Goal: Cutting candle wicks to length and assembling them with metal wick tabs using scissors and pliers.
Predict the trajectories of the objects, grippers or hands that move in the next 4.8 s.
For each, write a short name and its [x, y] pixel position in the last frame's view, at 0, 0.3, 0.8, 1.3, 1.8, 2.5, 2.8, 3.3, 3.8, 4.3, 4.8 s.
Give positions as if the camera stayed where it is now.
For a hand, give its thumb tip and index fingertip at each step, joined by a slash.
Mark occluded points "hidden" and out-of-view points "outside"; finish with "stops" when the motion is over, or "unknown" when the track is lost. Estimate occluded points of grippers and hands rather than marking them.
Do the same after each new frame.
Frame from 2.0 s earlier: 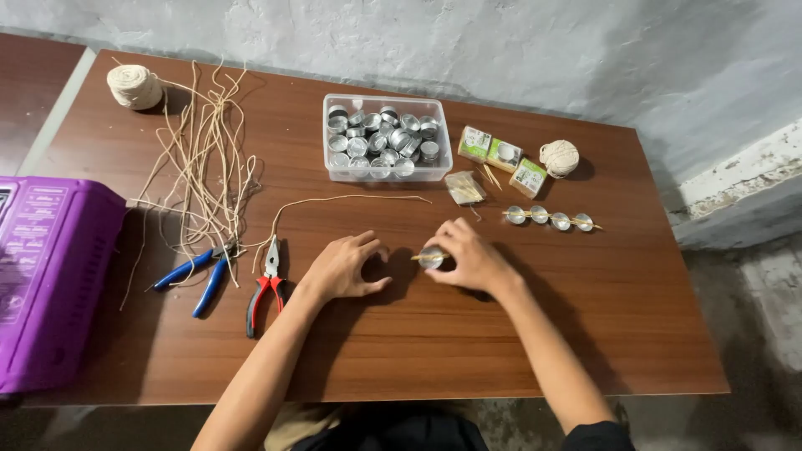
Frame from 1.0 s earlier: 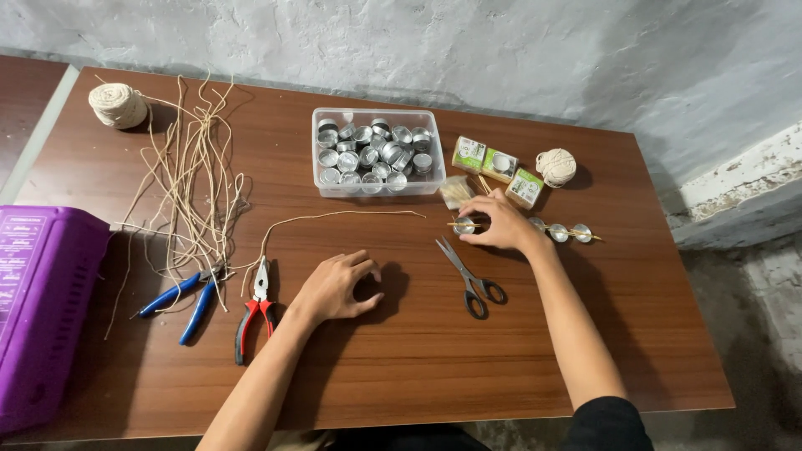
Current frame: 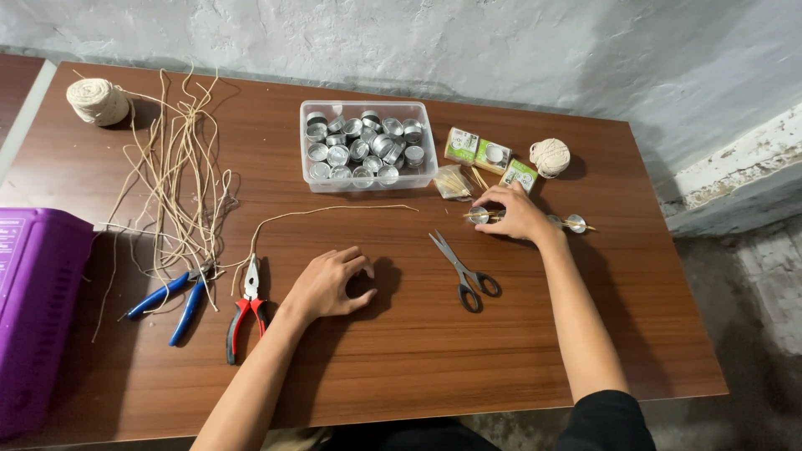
wooden toothpick: hidden hidden hidden [463, 186] [462, 187] [416, 254] stops
right hand: [476, 232]/[477, 208] [477, 233]/[478, 208] [479, 192]/[478, 186] [468, 200]/[471, 201] [473, 201]/[473, 199] [435, 270]/[439, 270] [465, 213]/[469, 220] [436, 191]/[445, 161] [443, 177]/[450, 162] [476, 182]/[477, 184] [470, 192]/[471, 192]

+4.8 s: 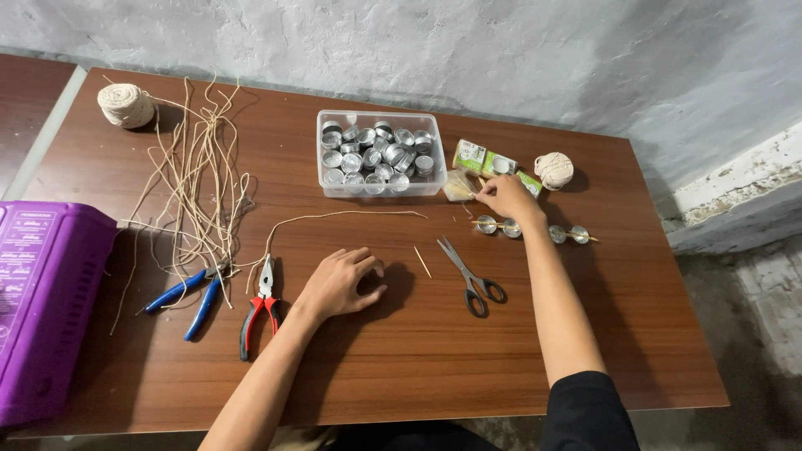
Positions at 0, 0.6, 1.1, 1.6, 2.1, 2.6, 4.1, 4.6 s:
wooden toothpick: [476, 189] [445, 241] [416, 259] [394, 276] stops
thin dark rubber band: hidden hidden hidden [365, 268] [378, 260] [386, 264] [386, 245] [384, 243]
left hand: [383, 292]/[376, 274] [383, 290]/[376, 272] [377, 279]/[368, 262] [356, 275]/[352, 259] [381, 271]/[374, 260] [389, 272]/[388, 258] [368, 245]/[366, 236] [368, 248]/[364, 237]
right hand: [478, 201]/[479, 202] [462, 254]/[461, 255] [423, 267]/[425, 265] [400, 278]/[400, 273] [396, 270]/[392, 261] [394, 267]/[392, 266] [417, 258]/[418, 258] [440, 261]/[442, 249]

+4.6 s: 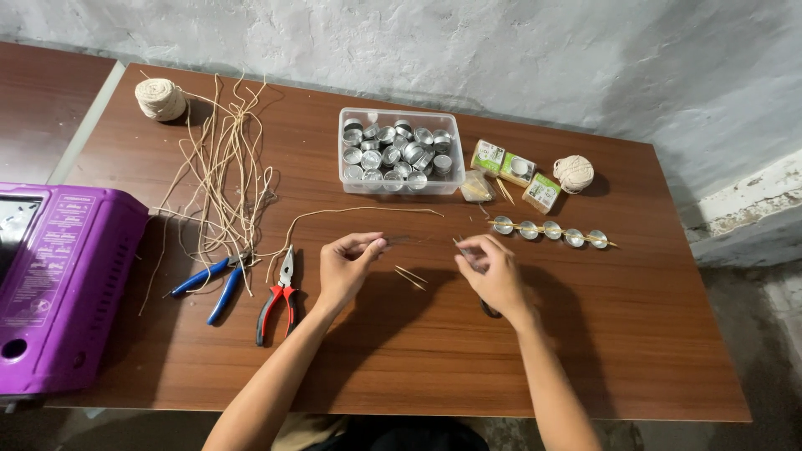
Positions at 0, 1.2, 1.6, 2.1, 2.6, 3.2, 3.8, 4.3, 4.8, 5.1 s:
black-handled scissors: [477, 268] [446, 289] [427, 282] [427, 284] [431, 288] [429, 288] [432, 288] [482, 272] [491, 276] [492, 277]
thin dark rubber band: [401, 239] [401, 237] [401, 246] [404, 248] [413, 258] [411, 257] [406, 250] [395, 241] [378, 235] [373, 247]
left hand: [385, 244]/[381, 233] [384, 243]/[380, 231] [391, 248]/[388, 235] [395, 252]/[393, 239] [406, 261]/[405, 249] [406, 259]/[404, 248] [398, 254]/[397, 243] [385, 243]/[385, 233] [372, 240]/[376, 233] [367, 245]/[369, 238]
right hand: [456, 259]/[459, 247] [445, 318]/[436, 302] [429, 298]/[420, 297] [422, 301]/[417, 300] [427, 312]/[421, 308] [425, 312]/[420, 308] [423, 313]/[417, 307] [489, 298]/[497, 274] [504, 305]/[507, 282] [438, 295]/[440, 290]

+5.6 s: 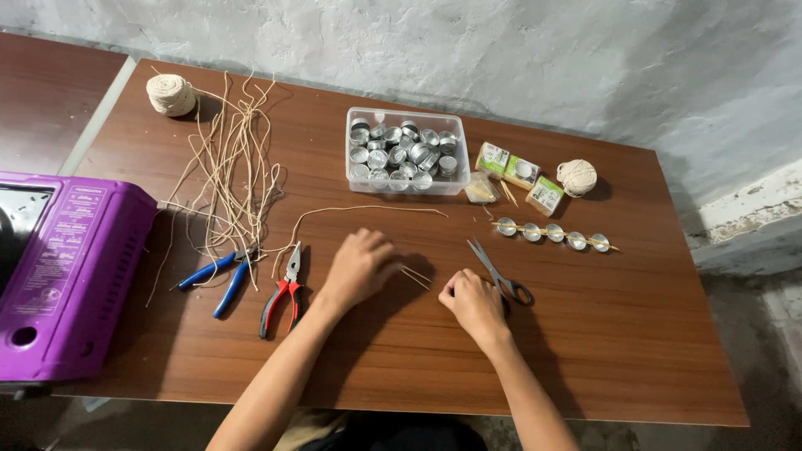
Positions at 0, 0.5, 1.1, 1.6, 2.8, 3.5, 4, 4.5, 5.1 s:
black-handled scissors: [496, 277] [496, 277] [495, 276] [488, 278] [451, 236] [448, 239] stops
left hand: [397, 267]/[393, 257] [412, 276]/[402, 269] [408, 279]/[400, 267] [424, 210]/[420, 205] [431, 220]/[434, 217] stops
right hand: [449, 291]/[454, 296] [446, 284]/[447, 279] [504, 295]/[508, 282] [495, 305]/[499, 284] [440, 237]/[439, 259] [436, 246]/[439, 259] [434, 248]/[435, 264] [437, 245]/[438, 264] [436, 255]/[437, 261]

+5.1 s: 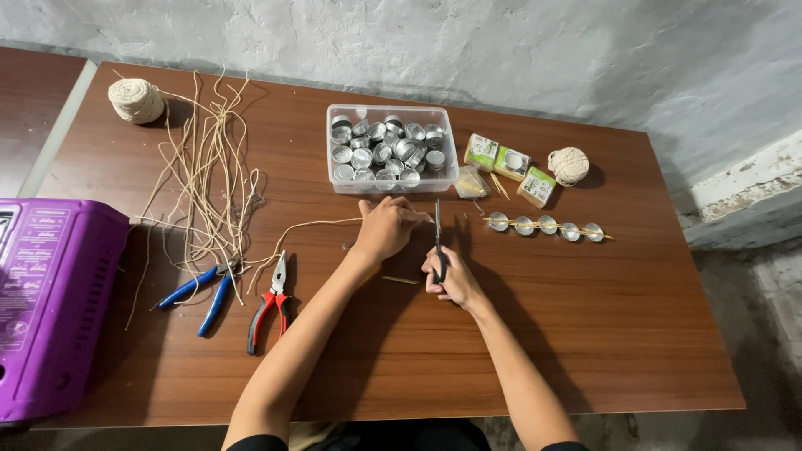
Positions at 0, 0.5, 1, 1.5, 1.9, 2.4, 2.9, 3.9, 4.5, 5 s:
black-handled scissors: [439, 244] [486, 256] [503, 282] [493, 271] [502, 280] stops
wooden toothpick: [400, 281] [400, 281] [400, 281] [400, 281] [404, 281] [407, 278] [412, 257] [423, 264] [431, 263] [434, 264]
wooden toothpick: [401, 279] [401, 279] [401, 279] [401, 279] [405, 279] [408, 277] [413, 256] [424, 263] [432, 262] [435, 262]
left hand: [417, 222]/[424, 222] [404, 211]/[404, 203] [400, 217]/[404, 205] [400, 294]/[400, 270] [397, 286]/[393, 273] [397, 277]/[390, 268] [404, 266]/[402, 262] [421, 275]/[415, 250] [413, 261]/[405, 250] [423, 268]/[419, 255]
right hand: [426, 257]/[427, 263] [485, 287]/[488, 272] [515, 306]/[510, 279] [498, 279]/[496, 263] [440, 295]/[441, 292] [435, 292]/[440, 289] [431, 288]/[436, 284] [424, 268]/[422, 260] stops

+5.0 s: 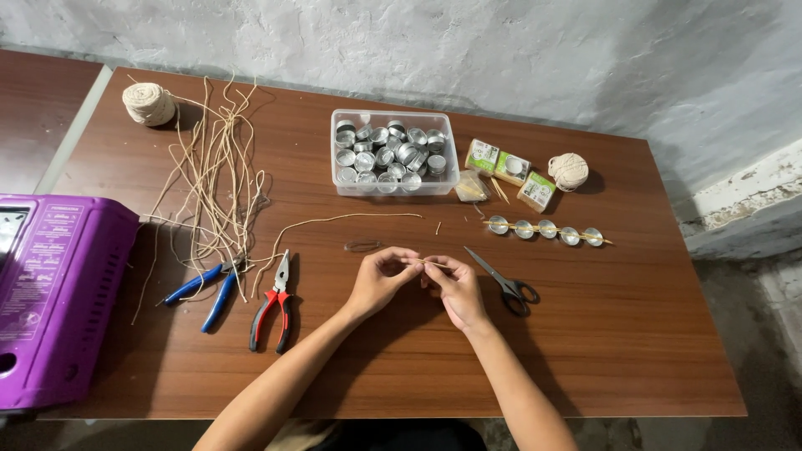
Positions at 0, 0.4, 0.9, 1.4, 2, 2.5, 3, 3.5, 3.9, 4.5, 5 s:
left hand: [425, 268]/[421, 255] [423, 266]/[420, 257] [422, 271]/[418, 255] [418, 266]/[416, 255] [424, 269]/[418, 255] [421, 268]/[412, 257] [418, 268]/[410, 258] [418, 264]/[407, 258] [423, 264]/[412, 258] [410, 274]/[401, 266] [416, 273]/[403, 253]
right hand: [424, 266]/[423, 260] [420, 271]/[421, 263] [423, 267]/[422, 263] [428, 265]/[426, 260] [427, 266]/[425, 260] [428, 262]/[424, 254] [426, 263]/[422, 258] [422, 266]/[418, 267] [425, 267]/[418, 262] [430, 273]/[422, 271] [420, 279]/[415, 277]

